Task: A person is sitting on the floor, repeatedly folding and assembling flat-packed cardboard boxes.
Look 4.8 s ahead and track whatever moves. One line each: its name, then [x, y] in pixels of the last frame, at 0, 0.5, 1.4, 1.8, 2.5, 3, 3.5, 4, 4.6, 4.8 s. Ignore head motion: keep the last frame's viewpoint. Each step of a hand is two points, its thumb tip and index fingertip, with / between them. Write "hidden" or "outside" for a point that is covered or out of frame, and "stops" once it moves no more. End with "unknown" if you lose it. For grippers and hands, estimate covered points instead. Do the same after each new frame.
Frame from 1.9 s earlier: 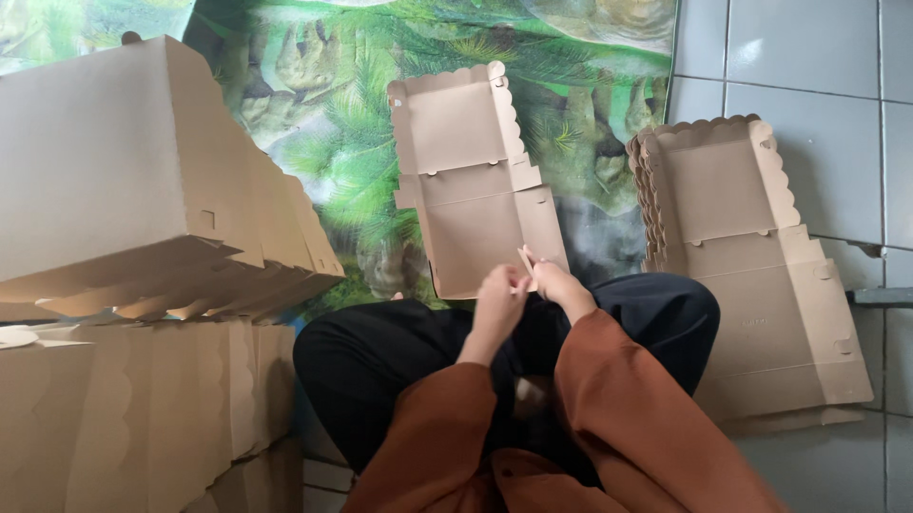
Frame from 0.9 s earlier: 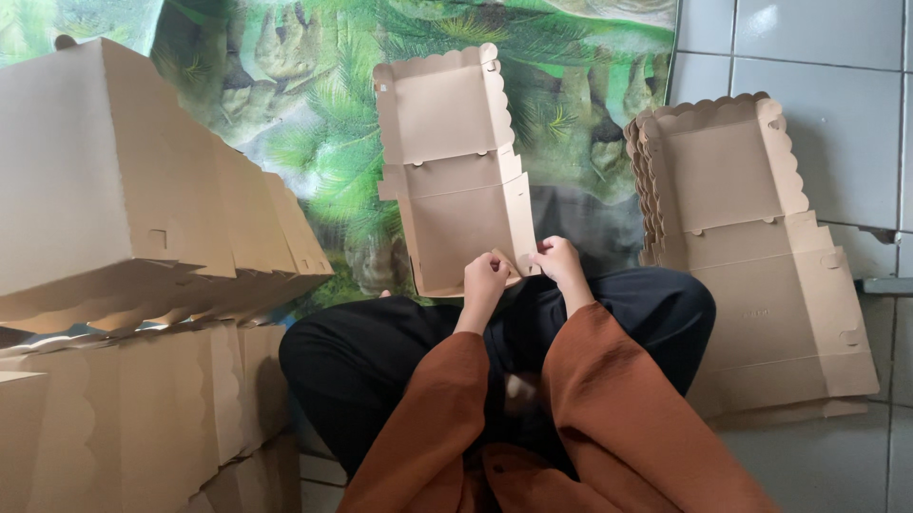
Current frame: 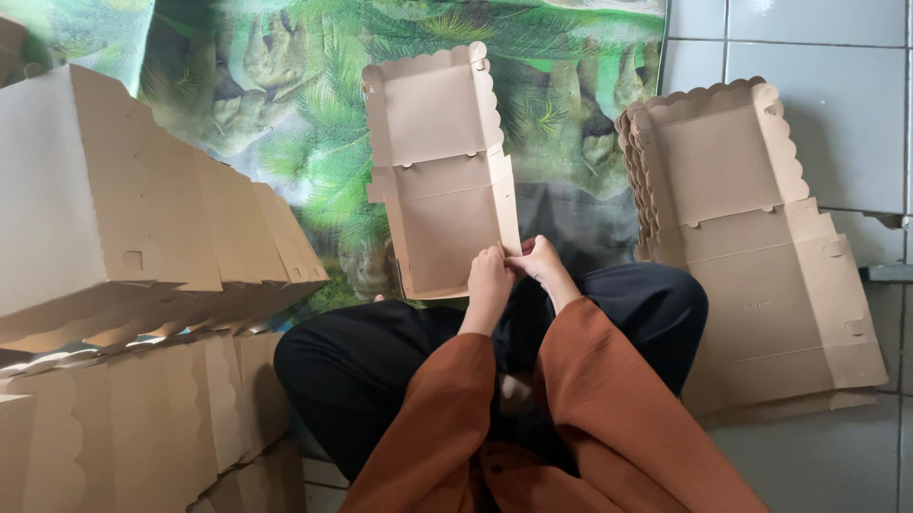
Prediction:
left hand: [504, 271]/[500, 265] [503, 266]/[503, 266] [492, 258]/[492, 255] [495, 259]/[494, 257] [491, 264]/[490, 261] [495, 259]/[492, 256] stops

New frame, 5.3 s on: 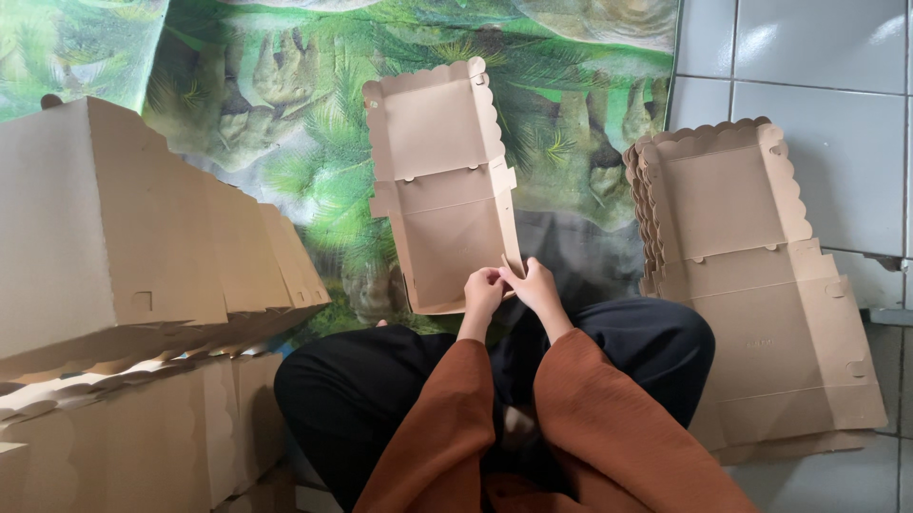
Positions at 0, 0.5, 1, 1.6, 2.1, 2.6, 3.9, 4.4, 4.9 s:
brown cardboard box with scalloped lid: [444, 190] [443, 190] [443, 190] [442, 191] [443, 192] [443, 192] [434, 191] [424, 189] [434, 187]
left hand: [505, 276]/[504, 274] [506, 273]/[505, 275] [509, 275]/[506, 275] [505, 273]/[504, 273] [514, 271]/[512, 272] [515, 273]/[513, 274] [392, 232]/[389, 236] [398, 234]/[395, 236] [391, 240]/[392, 240]
right hand: [500, 270]/[521, 276] [499, 267]/[520, 277] [500, 267]/[522, 277] [502, 269]/[527, 268] [516, 271]/[525, 273] [523, 275]/[535, 266] [521, 270]/[533, 283] [453, 196]/[458, 181] [375, 204]/[392, 200]

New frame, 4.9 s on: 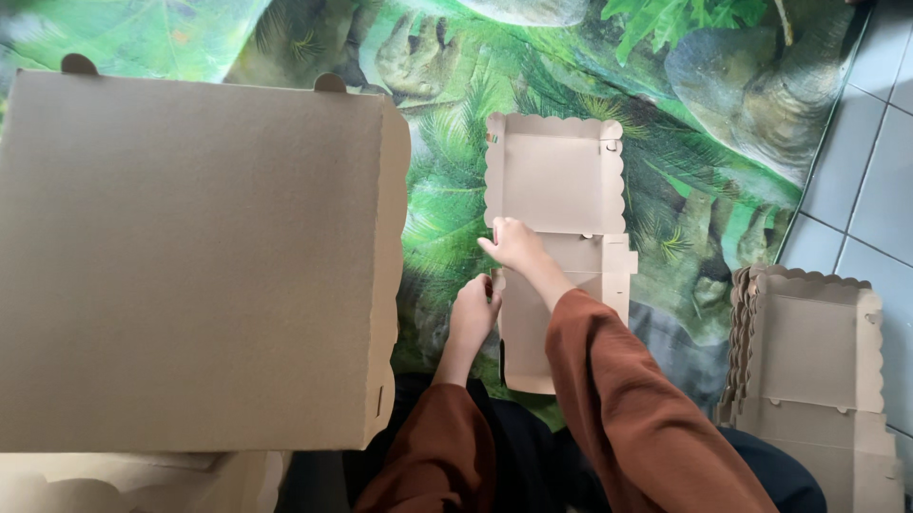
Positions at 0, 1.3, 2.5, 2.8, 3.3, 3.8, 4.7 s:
brown cardboard box with scalloped lid: [559, 252] [574, 273] [573, 277] [572, 278] [571, 287] [577, 273] [574, 256]
left hand: [499, 294]/[496, 292] [499, 291]/[499, 288] [500, 288]/[495, 293] [500, 287]/[493, 296] [506, 285]/[495, 290] [505, 279]/[498, 279] [510, 270]/[504, 267]
right hand: [480, 242]/[498, 244] [516, 285]/[518, 281] [508, 294]/[511, 290] [506, 292]/[508, 287] [509, 290]/[510, 285] [509, 274]/[511, 269] [512, 269]/[511, 263]

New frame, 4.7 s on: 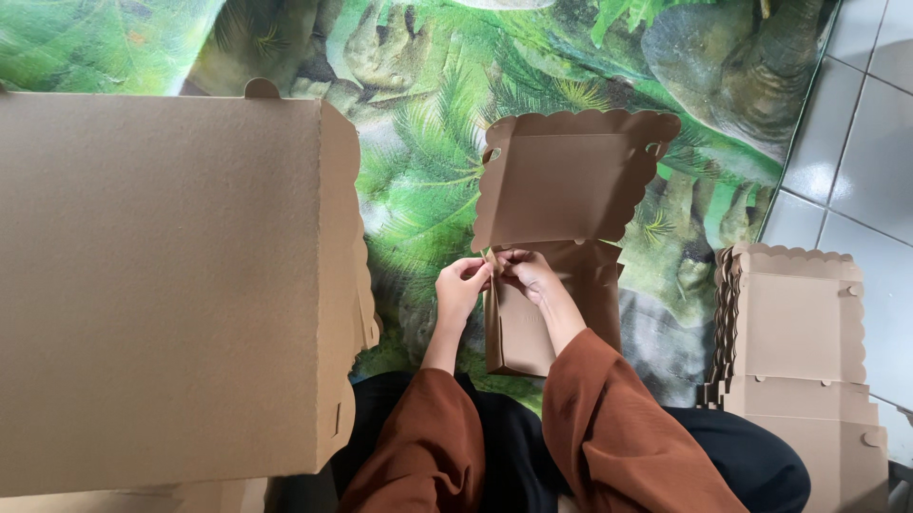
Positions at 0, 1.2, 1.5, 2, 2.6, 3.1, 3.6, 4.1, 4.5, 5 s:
brown cardboard box with scalloped lid: [556, 245] [556, 251] [555, 255] [541, 256] [545, 265] [545, 259] [554, 269] [548, 247] [575, 246] [571, 253]
left hand: [491, 264]/[485, 260] [510, 272]/[485, 270] [489, 267]/[478, 263] [471, 269]/[476, 263] [489, 292]/[449, 269] [618, 371]/[600, 332] [609, 355]/[626, 314] [586, 348]/[600, 307] [586, 357]/[602, 315] [611, 298]/[586, 289]
right hand: [495, 261]/[494, 255] [490, 268]/[490, 260] [489, 271]/[489, 265] [573, 292]/[562, 285] [624, 308]/[629, 299] [616, 295]/[613, 293] [627, 297]/[621, 296] [622, 295]/[618, 292] [618, 297]/[620, 297] [627, 303]/[638, 295]

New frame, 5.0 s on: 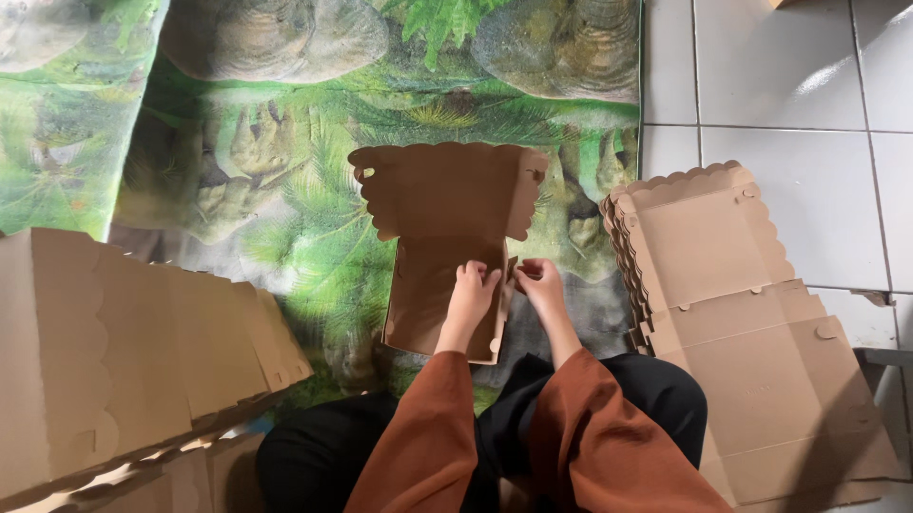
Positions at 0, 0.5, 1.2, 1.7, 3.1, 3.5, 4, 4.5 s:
brown cardboard box with scalloped lid: [449, 245] [451, 240] [444, 242] [443, 246] [446, 278] [447, 282] stops
left hand: [499, 273]/[481, 271] [492, 265]/[488, 257] [486, 270]/[484, 266] [489, 277]/[490, 273] [488, 269]/[494, 269] [485, 264]/[491, 267] [490, 265]/[493, 267] [381, 330]/[385, 331]
right hand: [509, 272]/[525, 262] [522, 266]/[525, 257] [506, 255]/[515, 249] [504, 264]/[513, 259] [486, 273]/[502, 279] [491, 274]/[499, 280] [493, 273]/[501, 280] [488, 272]/[504, 273]

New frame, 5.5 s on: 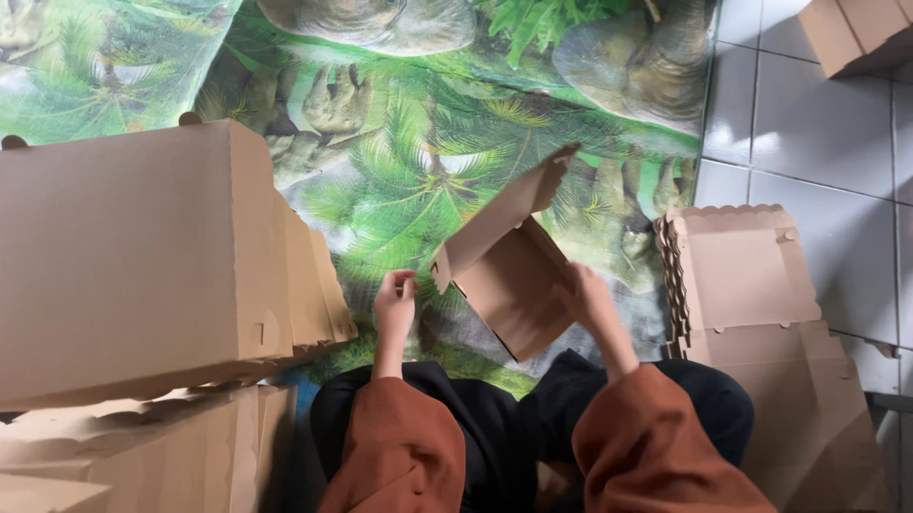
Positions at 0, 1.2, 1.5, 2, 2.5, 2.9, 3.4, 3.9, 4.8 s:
brown cardboard box with scalloped lid: [506, 262] [534, 271] [543, 272] [553, 275] stops
left hand: [409, 282]/[412, 275] [467, 319]/[459, 299] [479, 321]/[471, 302] [508, 340]/[506, 320] [527, 345]/[531, 337] [528, 344]/[523, 336] [522, 337]/[519, 331] [510, 333]/[513, 337] [526, 331]/[527, 331]
right hand: [553, 289]/[565, 267] [562, 346]/[566, 320] [510, 339]/[516, 319] [526, 344]/[553, 313] [537, 354]/[545, 332] [551, 340]/[556, 331] [542, 337]/[546, 328] [547, 341]/[552, 333] [537, 330]/[541, 325]

